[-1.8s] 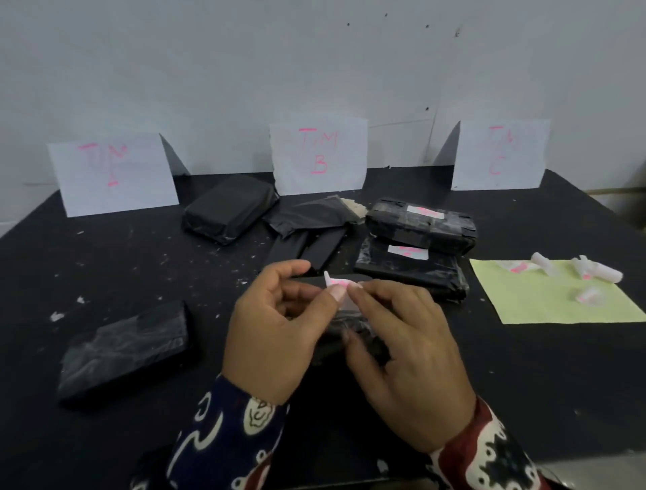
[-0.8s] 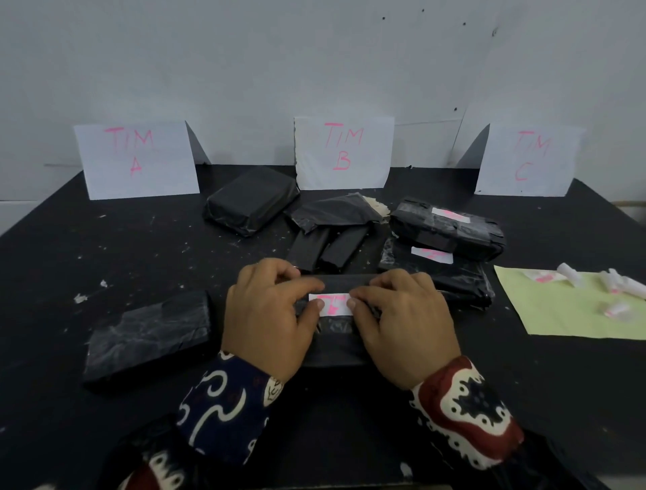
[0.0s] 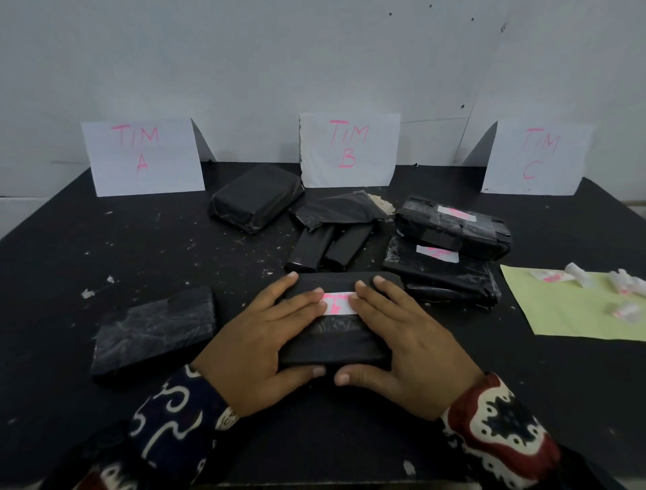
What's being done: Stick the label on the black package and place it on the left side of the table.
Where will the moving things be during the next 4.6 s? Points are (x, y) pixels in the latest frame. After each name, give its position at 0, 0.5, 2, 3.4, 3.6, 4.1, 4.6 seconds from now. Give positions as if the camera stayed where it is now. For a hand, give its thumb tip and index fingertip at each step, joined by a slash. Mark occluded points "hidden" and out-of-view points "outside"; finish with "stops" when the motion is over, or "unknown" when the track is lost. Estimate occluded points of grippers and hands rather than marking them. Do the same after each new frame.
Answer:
large black taped package: (335, 321) (334, 318) (140, 251) stops
small black taped package: (153, 331) (153, 331) (156, 330) (356, 329) stops
white label with pink writing: (338, 303) (337, 300) (122, 238) stops
left hand: (325, 370)/(325, 298) (327, 364)/(331, 324) (186, 350)/(178, 306) (394, 377)/(374, 315) (438, 373)/(427, 325) (558, 390)/(541, 361) (559, 392)/(545, 354)
right hand: (337, 379)/(346, 290) (338, 360)/(358, 294) (278, 367)/(284, 334) (534, 340)/(536, 328) (538, 358)/(531, 342) (574, 377)/(557, 364) (559, 310)/(543, 294)

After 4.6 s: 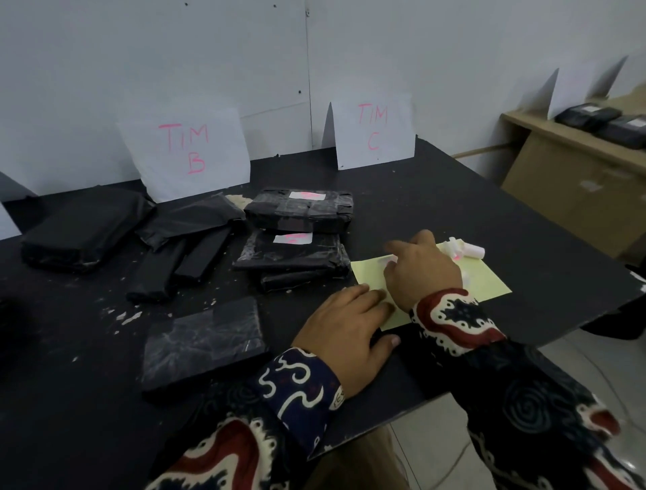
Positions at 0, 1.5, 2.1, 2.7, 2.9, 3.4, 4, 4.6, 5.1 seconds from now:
white label with pink writing: hidden (194, 327) (174, 339) (153, 326) (157, 329) (160, 339) (161, 337) (152, 342) (150, 343)
left hand: (396, 335)/(390, 304) (234, 324)/(219, 305) (201, 335)/(200, 287) (167, 303)/(172, 294) (164, 309)/(170, 311) (165, 321)/(170, 325) (172, 332)/(168, 324) (167, 342)/(170, 320) (167, 343)/(171, 322)
right hand: (397, 260)/(387, 250) (239, 327)/(202, 316) (225, 339)/(206, 286) (207, 304)/(199, 280) (205, 304)/(202, 284) (205, 314)/(197, 286) (222, 322)/(205, 308) (202, 366)/(232, 335) (188, 355)/(230, 322)

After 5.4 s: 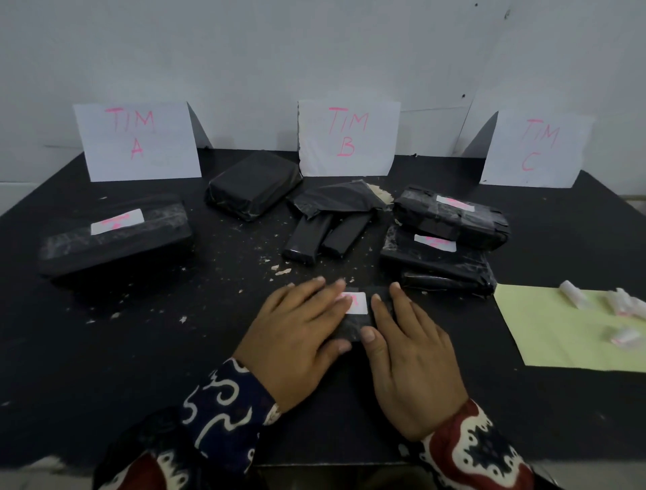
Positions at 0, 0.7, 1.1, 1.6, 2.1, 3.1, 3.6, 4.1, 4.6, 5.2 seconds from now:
small black taped package: (351, 321) (353, 315) (322, 315) (167, 299) (144, 300) stops
matte black box package: (253, 185) (253, 185) (253, 185) (253, 185) (253, 185) (259, 168) (322, 281) (343, 316) stops
white label with pink writing: (350, 303) (342, 298) (313, 305) (157, 289) (122, 291) (134, 288) (141, 287) stops
left hand: (345, 337)/(347, 294) (361, 344)/(360, 305) (331, 346)/(337, 317) (174, 321)/(182, 299) (209, 296)/(202, 262) (268, 198)/(227, 155) (303, 343)/(286, 236) (319, 359)/(328, 283) (465, 356)/(466, 311) (533, 352)/(540, 341)
right hand: (370, 322)/(375, 300) (393, 322)/(382, 286) (382, 315)/(371, 282) (312, 324)/(305, 292) (301, 293)/(307, 277) (312, 287)/(315, 284) (406, 274)/(407, 251) (402, 326)/(404, 308) (532, 345)/(533, 337) (569, 385)/(540, 377)

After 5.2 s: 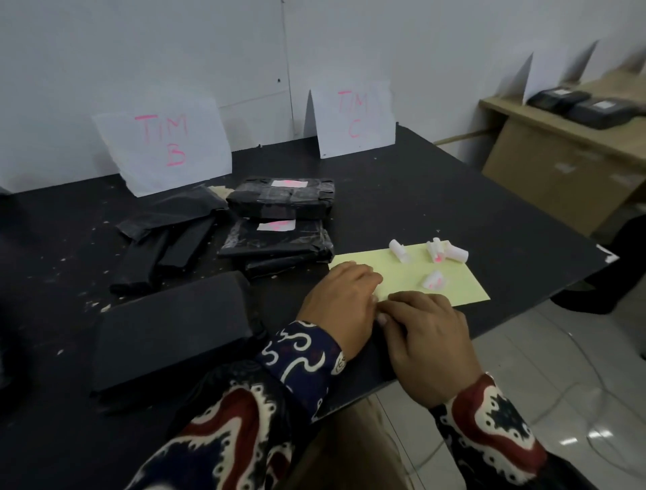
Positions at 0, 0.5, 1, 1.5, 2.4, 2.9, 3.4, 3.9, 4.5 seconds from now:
white label with pink writing: (399, 251) (398, 247) (383, 232) (275, 278) (176, 314) (164, 301) (167, 316) (178, 315) (163, 318)
left hand: (367, 295)/(373, 283) (374, 296)/(377, 286) (376, 287)/(370, 282) (267, 290)/(268, 272) (145, 318)/(175, 311) (143, 302)/(123, 263) (152, 303)/(150, 301) (156, 313)/(146, 299) (156, 370)/(160, 323)
right hand: (385, 313)/(375, 314) (392, 242)/(407, 245) (380, 226)/(387, 238) (274, 284)/(276, 276) (196, 304)/(196, 287) (181, 283)/(179, 284) (180, 299)/(184, 298) (190, 305)/(203, 277) (165, 333)/(191, 303)

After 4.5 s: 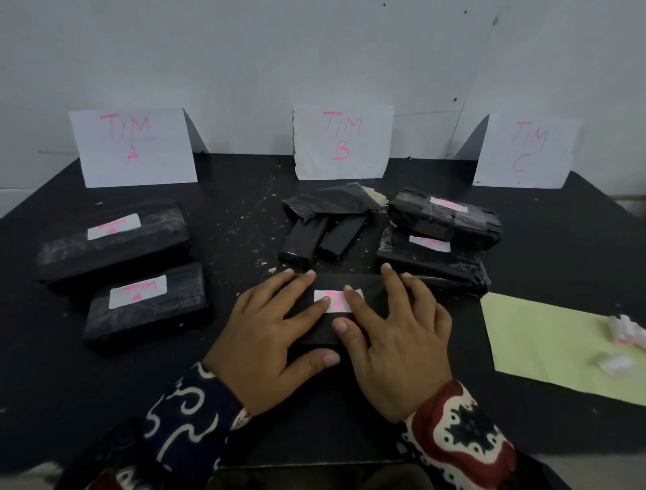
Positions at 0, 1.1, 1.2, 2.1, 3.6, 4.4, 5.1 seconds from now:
matte black box package: (335, 311) (339, 309) (333, 310) (160, 282) (168, 283) stops
flat black plastic package: (331, 200) (331, 200) (331, 200) (331, 200) (339, 179) (366, 314) (366, 329)
white label with pink writing: (337, 300) (340, 298) (339, 300) (166, 265) (160, 263) stops
left hand: (332, 345)/(326, 301) (336, 370)/(325, 302) (332, 366)/(327, 309) (159, 325)/(147, 286) (310, 161)/(306, 169) (321, 267)/(323, 273) (376, 282)/(374, 278)
right hand: (342, 315)/(352, 293) (356, 338)/(381, 301) (355, 339)/(376, 306) (292, 328)/(304, 281) (365, 308)/(358, 309) (401, 301)/(420, 271) (491, 339)/(506, 310)

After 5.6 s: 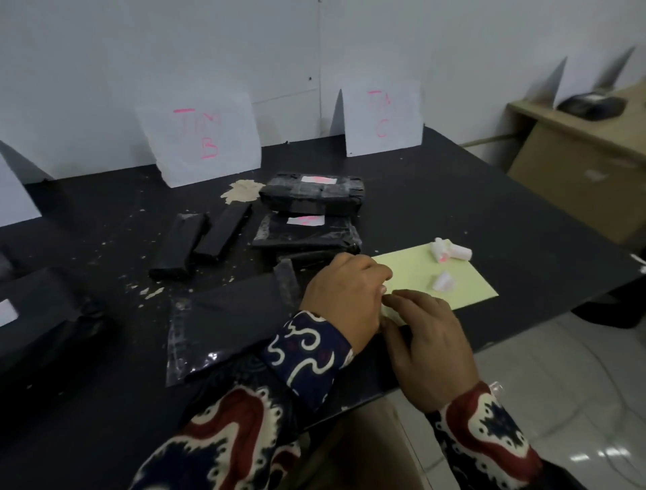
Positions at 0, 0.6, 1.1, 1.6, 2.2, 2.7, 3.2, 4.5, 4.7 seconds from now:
white label with pink writing: (442, 282) (448, 282) (439, 265) (313, 282) (235, 294) (222, 316) (226, 326) (222, 290) (216, 270)
left hand: (379, 287)/(386, 278) (406, 311)/(400, 307) (405, 285)/(399, 278) (318, 310)/(301, 269) (212, 297)/(210, 282) (215, 294)/(218, 267) (187, 285)/(181, 261) (192, 290)/(216, 289) (222, 277)/(211, 274)
right hand: (386, 322)/(383, 304) (446, 287)/(433, 271) (437, 260)/(430, 263) (317, 282)/(324, 250) (267, 292)/(254, 275) (232, 301)/(222, 268) (247, 290)/(232, 278) (227, 278)/(233, 259) (226, 264)/(224, 269)

